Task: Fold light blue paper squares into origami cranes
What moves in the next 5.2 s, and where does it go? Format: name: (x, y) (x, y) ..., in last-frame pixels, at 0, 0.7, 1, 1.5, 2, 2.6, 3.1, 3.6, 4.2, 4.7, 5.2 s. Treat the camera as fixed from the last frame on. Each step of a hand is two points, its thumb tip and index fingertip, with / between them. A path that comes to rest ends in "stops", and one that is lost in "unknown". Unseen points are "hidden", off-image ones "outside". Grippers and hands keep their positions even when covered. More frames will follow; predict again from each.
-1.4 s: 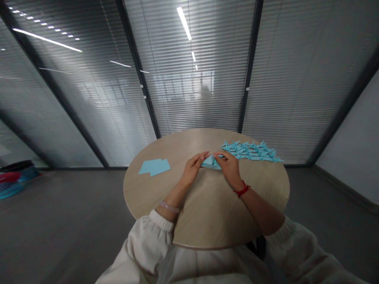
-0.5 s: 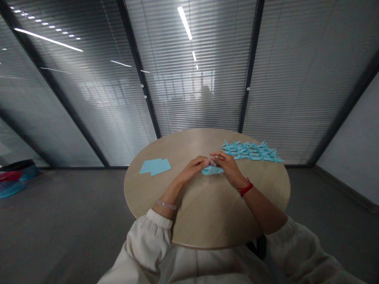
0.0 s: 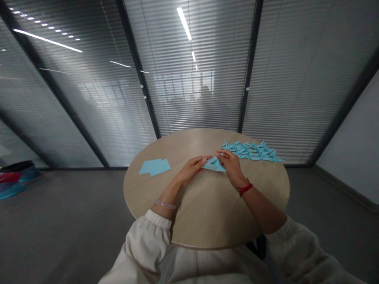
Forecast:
light blue origami paper: (214, 164) (209, 166) (208, 168) (207, 169) (204, 166) (206, 168) (206, 169) (206, 170) (205, 169) (210, 172) (209, 166)
left hand: (209, 162)/(213, 158) (206, 159)/(207, 162) (206, 159)/(208, 160) (205, 157)/(205, 161) (201, 155)/(202, 158) (206, 157)/(208, 160) (204, 156)/(210, 158) (208, 159)/(209, 159) (204, 156)/(206, 157) (206, 158)/(205, 162) (200, 154)/(200, 157)
right hand: (216, 154)/(216, 153) (213, 156)/(213, 155) (209, 159)/(209, 160) (209, 158)/(209, 159) (207, 163)/(204, 158) (207, 162)/(208, 161) (207, 162)/(208, 162) (207, 161)/(208, 162) (206, 163)/(206, 163) (209, 166)/(207, 169) (209, 160)/(209, 160)

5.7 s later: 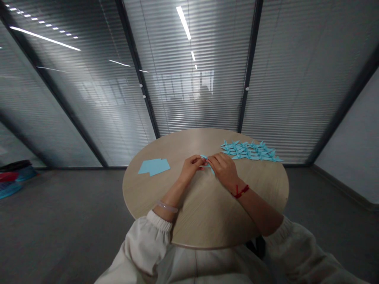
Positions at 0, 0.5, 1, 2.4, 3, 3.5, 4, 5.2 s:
light blue origami paper: (207, 164) (205, 161) (206, 165) (205, 170) (204, 169) (205, 169) (206, 173) (205, 169)
left hand: (206, 159)/(206, 161) (205, 160)/(206, 163) (201, 156)/(202, 157) (204, 158)/(205, 161) (205, 157)/(204, 164) (209, 170)/(206, 164) (209, 171)/(208, 158) (204, 161)/(204, 157)

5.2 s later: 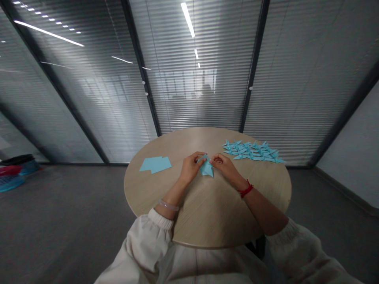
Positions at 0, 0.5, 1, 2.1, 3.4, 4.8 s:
light blue origami paper: (207, 167) (209, 173) (211, 171) (208, 173) (209, 176) (209, 178)
left hand: (206, 160)/(206, 156) (207, 160)/(207, 157) (209, 160)/(209, 165) (211, 162)/(210, 166) unknown

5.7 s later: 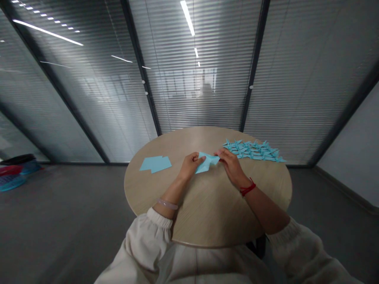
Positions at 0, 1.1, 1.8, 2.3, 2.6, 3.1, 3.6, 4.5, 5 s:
light blue origami paper: (206, 162) (209, 166) (210, 169) (210, 166) (213, 160) (206, 154) (206, 153) (209, 152) (211, 152)
left hand: (207, 158)/(205, 160) (209, 159)/(212, 158) (209, 161)/(208, 165) (200, 150)/(204, 151) (213, 165)/(211, 150) (198, 151)/(194, 152) (198, 154)/(198, 154) (200, 151)/(199, 149) (202, 152)/(201, 150)
right hand: (218, 153)/(216, 155) (211, 161)/(214, 159) (212, 159)/(211, 157) (217, 158)/(216, 159) (219, 157)/(220, 158) (217, 154)/(215, 153) (216, 156)/(215, 149) (221, 151)/(222, 150) (219, 152)/(220, 150)

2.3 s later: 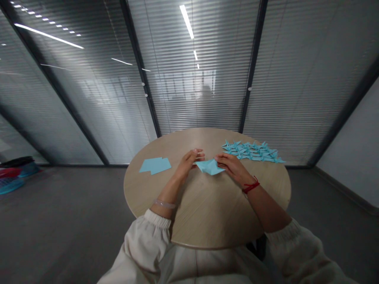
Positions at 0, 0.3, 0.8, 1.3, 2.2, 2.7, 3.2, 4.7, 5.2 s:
light blue origami paper: (210, 166) (212, 161) (206, 155) (205, 154) (208, 153) (210, 153) (208, 153) (206, 158) (207, 159)
left hand: (199, 151)/(204, 152) (212, 166)/(210, 151) (197, 152)/(194, 153) (197, 155)/(197, 155) (199, 152)/(198, 150) (201, 153)/(200, 151) (204, 156)/(202, 154) (205, 158)/(207, 152) (206, 158)/(208, 153)
right hand: (216, 159)/(216, 160) (218, 158)/(220, 159) (216, 155)/(214, 154) (216, 156)/(214, 150) (220, 152)/(221, 150) (218, 153)/(219, 151) (215, 156)/(215, 155) (211, 158)/(211, 154) (211, 157)/(212, 155)

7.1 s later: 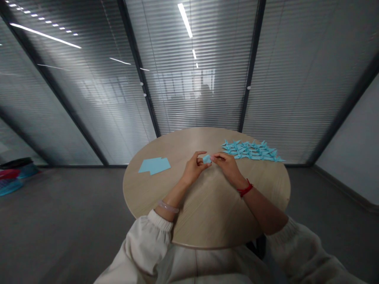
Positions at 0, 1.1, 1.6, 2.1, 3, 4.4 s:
left hand: (212, 165)/(207, 154) (209, 160)/(209, 159) (207, 158)/(208, 155) (206, 155)/(206, 154) (209, 160)/(208, 157) (208, 161)/(207, 159)

